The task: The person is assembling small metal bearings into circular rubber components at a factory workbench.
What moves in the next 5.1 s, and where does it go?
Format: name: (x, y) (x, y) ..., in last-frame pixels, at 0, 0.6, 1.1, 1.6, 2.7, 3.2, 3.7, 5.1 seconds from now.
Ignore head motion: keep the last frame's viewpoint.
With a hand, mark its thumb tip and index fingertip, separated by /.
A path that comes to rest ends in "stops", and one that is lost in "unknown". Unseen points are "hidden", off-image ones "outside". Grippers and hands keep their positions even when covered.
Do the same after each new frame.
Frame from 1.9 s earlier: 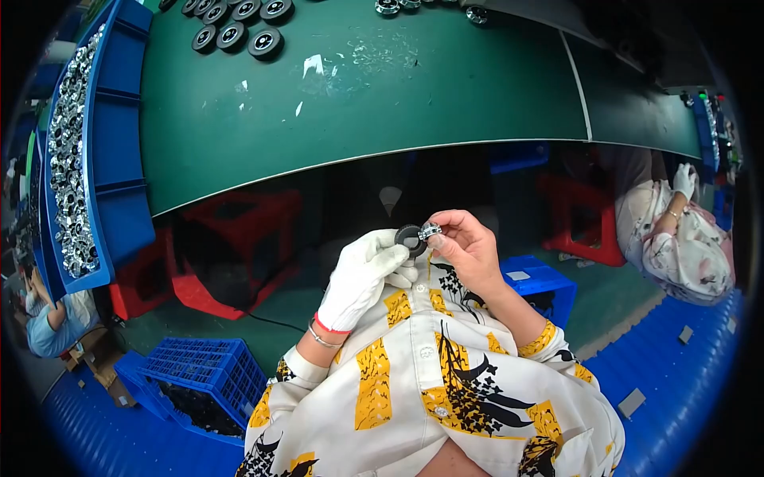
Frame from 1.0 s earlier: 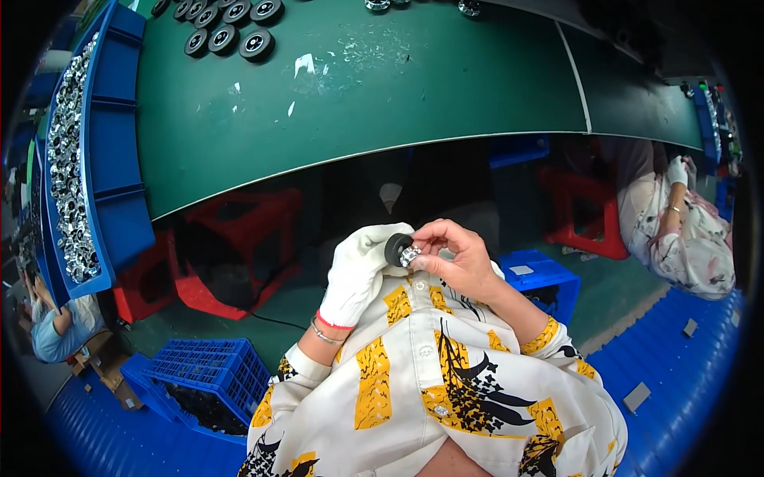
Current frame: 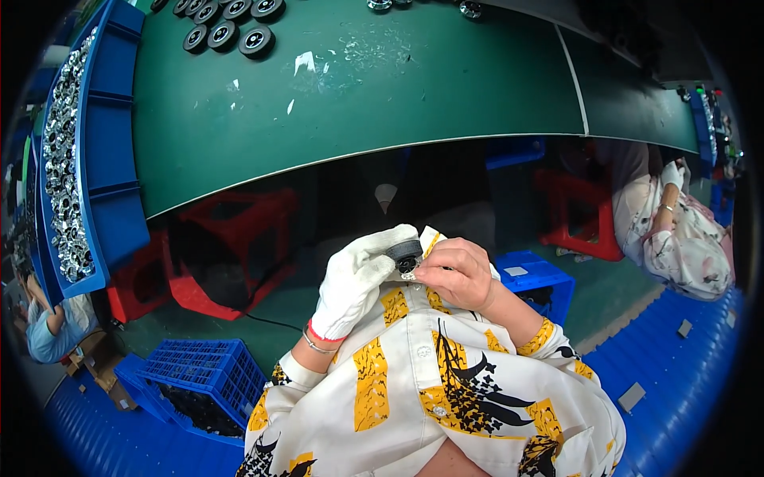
black rubber tire: (405, 252) (402, 239) (399, 237) (399, 242) (399, 241) (401, 239) (411, 234) (405, 243)
chrome metal hub: (408, 273) (408, 242) (405, 245) (400, 250) hidden hidden (412, 235) hidden
left hand: (391, 261)/(403, 232) (382, 241)/(401, 228) (394, 246)/(397, 225) (407, 258)/(397, 225) (403, 248)/(399, 224) (407, 246)/(402, 220) (414, 247)/(411, 219) (413, 248)/(410, 230)
right hand: (417, 272)/(421, 272) (412, 257)/(416, 249) (415, 255)/(416, 244) (417, 260)/(411, 230) (412, 258)/(411, 232) (411, 257)/(412, 231) (416, 248)/(419, 217) (404, 253)/(412, 228)

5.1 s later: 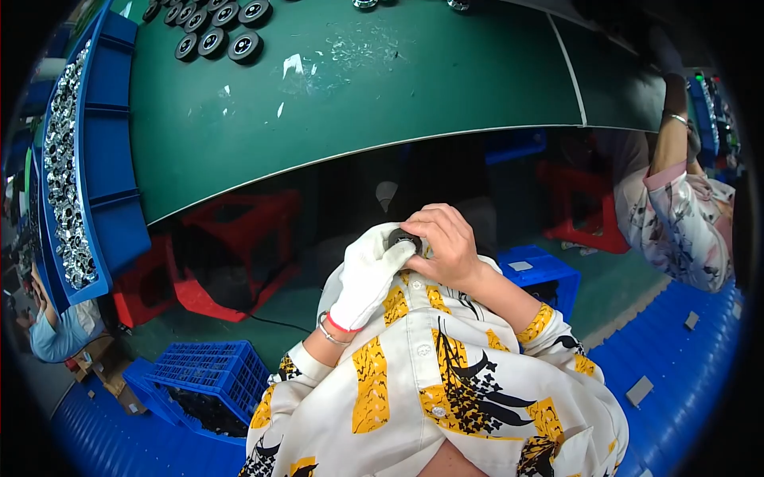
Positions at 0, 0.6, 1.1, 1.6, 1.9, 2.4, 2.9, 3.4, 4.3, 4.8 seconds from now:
left hand: (412, 247)/(410, 228) (412, 247)/(404, 213) (412, 248)/(401, 209) (408, 251)/(401, 212) (405, 261)/(399, 216) (403, 252)/(395, 213) (398, 241)/(397, 210) (399, 245)/(395, 210) (390, 235)/(389, 212) (392, 243)/(390, 212)
right hand: (404, 251)/(410, 227) (404, 255)/(411, 225) (403, 258)/(410, 227) (404, 259)/(403, 230) (411, 245)/(407, 238) (415, 232)/(409, 232) (408, 230)/(408, 234) (409, 253)/(408, 218) (407, 252)/(411, 218) (403, 259)/(398, 223)

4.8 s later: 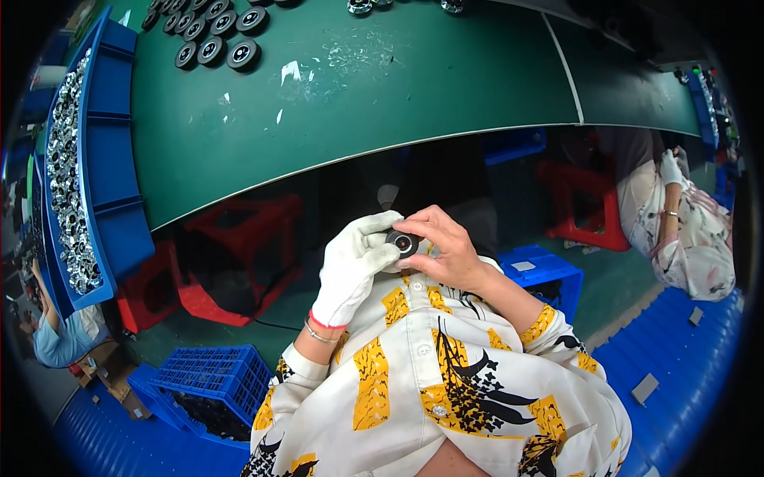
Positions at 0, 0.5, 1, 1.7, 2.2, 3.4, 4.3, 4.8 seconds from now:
black rubber tire: (402, 242) (416, 219) (403, 233) (303, 71) (285, 32) stops
chrome metal hub: (402, 243) (416, 220) (405, 234) (303, 69) (285, 31) stops
black rubber tire: hidden hidden hidden hidden hidden outside (419, 191) (400, 215)
left hand: (392, 247)/(390, 216) (382, 239)/(365, 207) (409, 244)/(396, 204) (346, 239)/(330, 204) (352, 238)/(341, 205) (404, 228)/(400, 192) (396, 216)/(404, 191) (399, 238)/(381, 189)
right hand: (404, 262)/(398, 226) (436, 206)/(404, 213) (426, 216)/(399, 245) (301, 52)/(308, 58) (364, 36)/(356, 21) outside (436, 209)/(435, 189) (421, 217)/(420, 214)

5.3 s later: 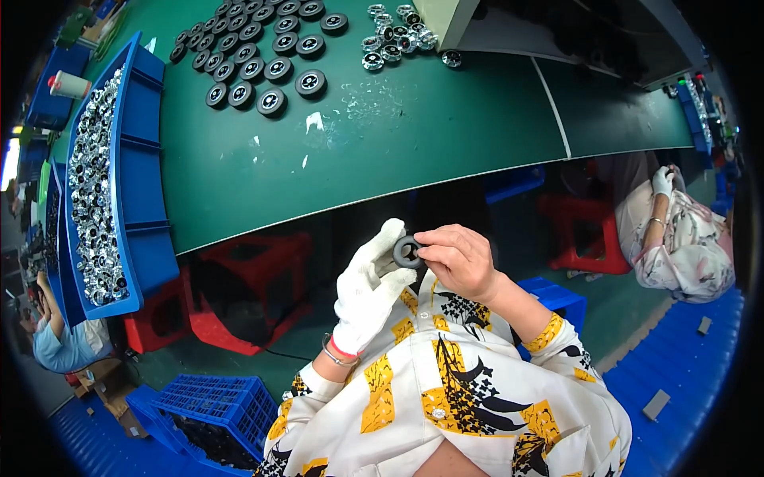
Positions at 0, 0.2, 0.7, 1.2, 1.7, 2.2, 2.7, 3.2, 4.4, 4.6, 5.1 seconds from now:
black rubber tire: (409, 252) (403, 259) (372, 247) (372, 238) (379, 240) (393, 242) (397, 244) (396, 247) (392, 263) (399, 255) (390, 259)
chrome metal hub: (451, 58) (451, 58) (451, 58) (454, 66) (429, 181) (405, 250) (406, 250) (401, 252) hidden hidden hidden
left hand: (411, 273)/(391, 227) (399, 276)/(393, 238) (370, 251)/(382, 232) (343, 239)/(378, 229) (354, 242)/(385, 232) (373, 250)/(394, 234) (381, 254)/(397, 233) (384, 257)/(397, 236) (400, 267)/(389, 246) (400, 261)/(392, 241) (394, 259)/(388, 242)
right hand: (425, 251)/(429, 251) (418, 261)/(419, 245) (444, 148)/(442, 136) (457, 65)/(462, 55) (442, 189)/(431, 167) (411, 260)/(408, 238) (411, 260)/(411, 243) (411, 261)/(412, 247) (417, 263)/(403, 249) (415, 259)/(403, 244) (408, 266)/(402, 247)

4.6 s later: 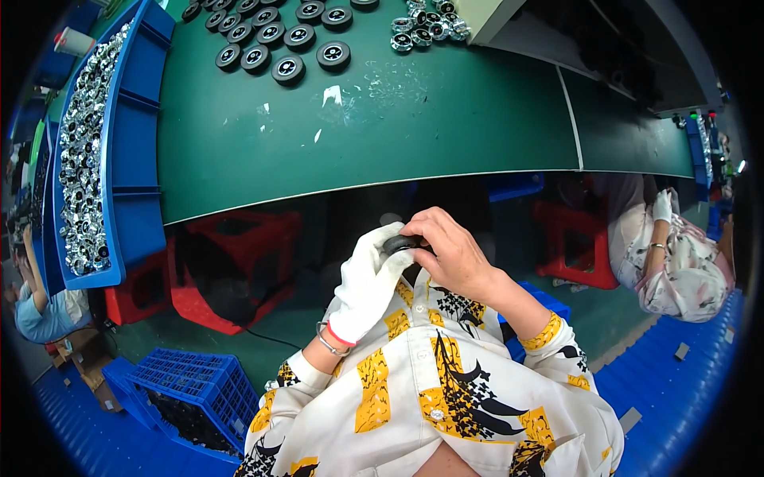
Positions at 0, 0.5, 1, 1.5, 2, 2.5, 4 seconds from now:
black rubber tire: (401, 243) (392, 247) (400, 243) (399, 244) (399, 245) (402, 243) (416, 248)
left hand: (402, 250)/(395, 229) (397, 248)/(391, 229) (398, 248)/(401, 223) (406, 251)/(406, 228) (406, 250)/(404, 226) (403, 249)/(402, 223) (421, 258)/(411, 216)

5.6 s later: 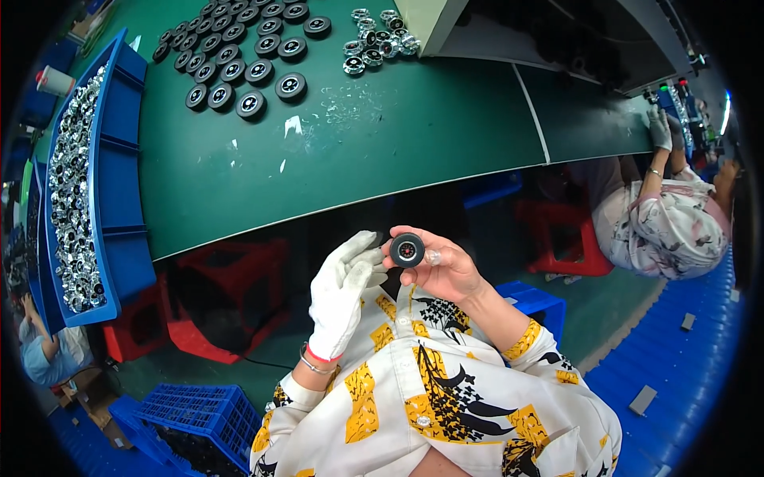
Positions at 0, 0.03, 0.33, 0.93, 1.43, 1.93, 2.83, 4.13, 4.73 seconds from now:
black rubber tire: (407, 250) (408, 250) (407, 248) (190, 144) (249, 107) (249, 107) hidden hidden hidden
chrome metal hub: (407, 250) (408, 251) (407, 249) (193, 143) (253, 107) (253, 107) hidden hidden hidden
black rubber tire: hidden hidden hidden hidden hidden hidden hidden (466, 84) (405, 215)
black wheel with chrome hub: (197, 97) (197, 97) (197, 97) (197, 97) (197, 97) (168, 65) hidden hidden hidden
left hand: (366, 261)/(363, 234) (366, 261)/(364, 234) (365, 258)/(363, 231) (254, 200)/(217, 172) (263, 193)/(227, 164) (266, 191)/(234, 167) (256, 191)/(226, 172) (234, 196)/(229, 168) (376, 229)/(373, 205)
right hand: (430, 252)/(392, 228) (431, 252)/(392, 228) (430, 251)/(392, 227) (211, 157)/(197, 129) (198, 111)/(185, 86) (180, 81)/(175, 69) (247, 89)/(223, 79) (476, 89)/(472, 73) (420, 225)/(408, 197)

